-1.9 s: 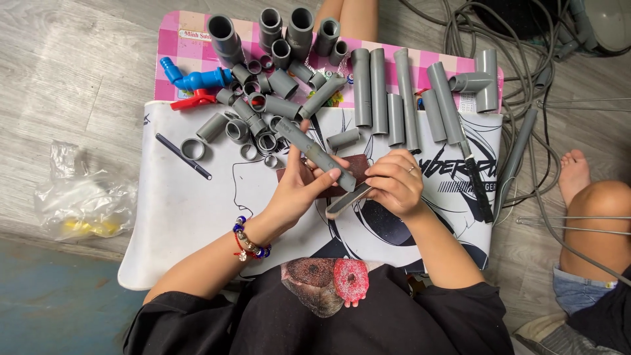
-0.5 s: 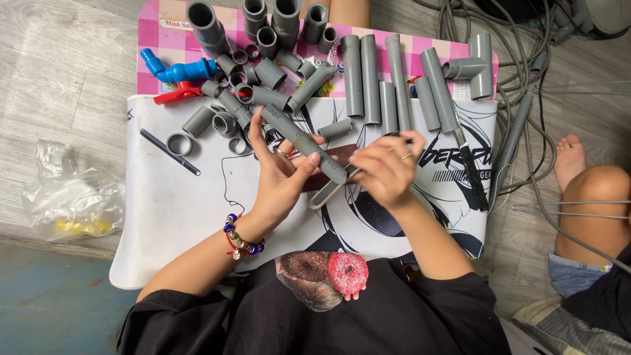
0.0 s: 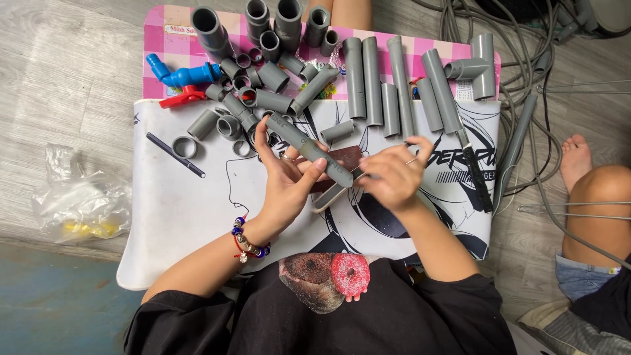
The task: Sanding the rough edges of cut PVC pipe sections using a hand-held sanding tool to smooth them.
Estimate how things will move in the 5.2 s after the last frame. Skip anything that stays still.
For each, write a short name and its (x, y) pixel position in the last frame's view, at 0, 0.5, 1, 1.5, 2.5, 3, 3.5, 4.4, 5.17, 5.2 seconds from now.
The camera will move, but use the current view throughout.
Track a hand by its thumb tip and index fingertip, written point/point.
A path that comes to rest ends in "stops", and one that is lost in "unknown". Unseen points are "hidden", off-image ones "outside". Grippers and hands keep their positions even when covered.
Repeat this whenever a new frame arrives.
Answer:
gray PVC pipe with printed lettering: (310, 150) (314, 154) (310, 145) (308, 149) (309, 161) (294, 155) (305, 149) (314, 151) stops
flat black sanding file: (351, 178) (347, 186) (369, 191) (349, 186) (357, 182) (411, 158) (369, 173) (370, 176) (355, 187) (352, 189)
left hand: (322, 166)/(267, 120) (326, 168)/(270, 120) (321, 159)/(269, 110) (322, 163)/(311, 133) (330, 170)/(319, 150) (319, 162)/(306, 146) (318, 158)/(292, 113) (320, 161)/(308, 120) stops
right hand: (353, 177)/(363, 162) (344, 186)/(359, 177) (363, 183)/(369, 179) (352, 184)/(354, 174) (353, 180)/(358, 169) (404, 142)/(405, 146) (363, 174)/(371, 160) (363, 179)/(367, 165) (354, 187)/(362, 170) (352, 190)/(360, 173)

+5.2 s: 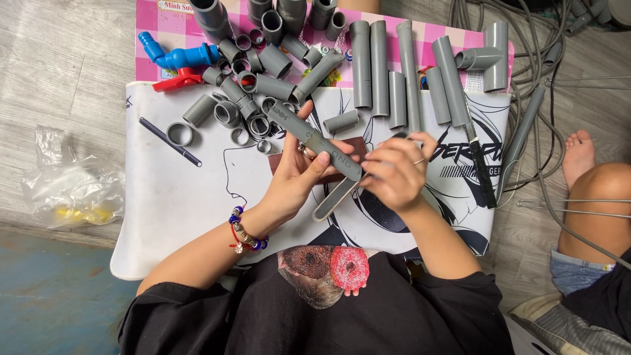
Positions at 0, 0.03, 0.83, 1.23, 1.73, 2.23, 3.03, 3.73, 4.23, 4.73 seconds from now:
gray PVC pipe with printed lettering: (314, 141) (315, 142) (312, 141) (311, 141) (314, 140) (303, 134) (305, 125) (273, 95) (254, 156) (358, 211)
flat black sanding file: (357, 179) (353, 181) (365, 170) (374, 164) (355, 178) (398, 146) (428, 107) (412, 90) (418, 121) (388, 205)
left hand: (324, 153)/(307, 105) (323, 153)/(307, 105) (322, 152)/(304, 104) (321, 152)/(302, 103) (323, 151)/(303, 104) (314, 144)/(291, 94) (287, 122)/(318, 106) (278, 89)/(265, 94) (282, 138)/(285, 138) (389, 219)/(396, 188)
right hand: (355, 180)/(364, 162) (353, 182)/(362, 165) (367, 172)/(379, 155) (374, 171)/(387, 156) (354, 183)/(369, 170) (393, 143)/(415, 142) (427, 105)/(416, 102) (410, 95)/(405, 96) (413, 132)/(410, 134) (360, 246)/(374, 216)

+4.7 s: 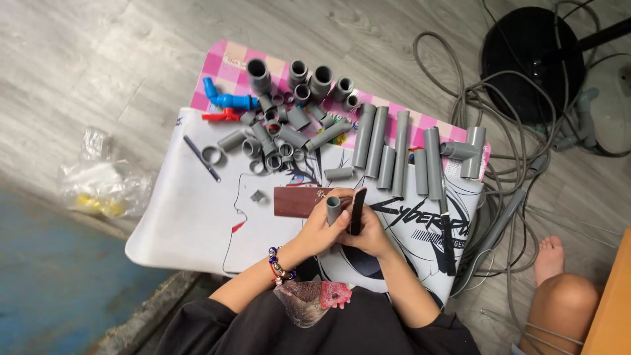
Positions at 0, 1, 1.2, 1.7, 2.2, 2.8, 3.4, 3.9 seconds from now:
gray PVC pipe with printed lettering: (333, 210) (378, 187) (382, 189) (381, 188) (379, 189) (387, 185) (393, 182) (392, 177)
flat black sanding file: (357, 212) (386, 185) (391, 186) (392, 184) (390, 184) (395, 185) (401, 183) (401, 179)
left hand: (350, 209)/(359, 192) (253, 257)/(272, 261) (252, 246)/(270, 246) (242, 243)/(255, 232) (229, 248)/(232, 231) (248, 285)/(241, 273) (271, 292)/(260, 298) (301, 260)/(319, 255)
right hand: (334, 241)/(346, 220) (390, 191)/(381, 186) (390, 192)/(384, 184) (389, 192)/(385, 184) (386, 193)/(386, 187) (393, 189)/(389, 184) (404, 185)/(391, 188) (401, 179)/(389, 176)

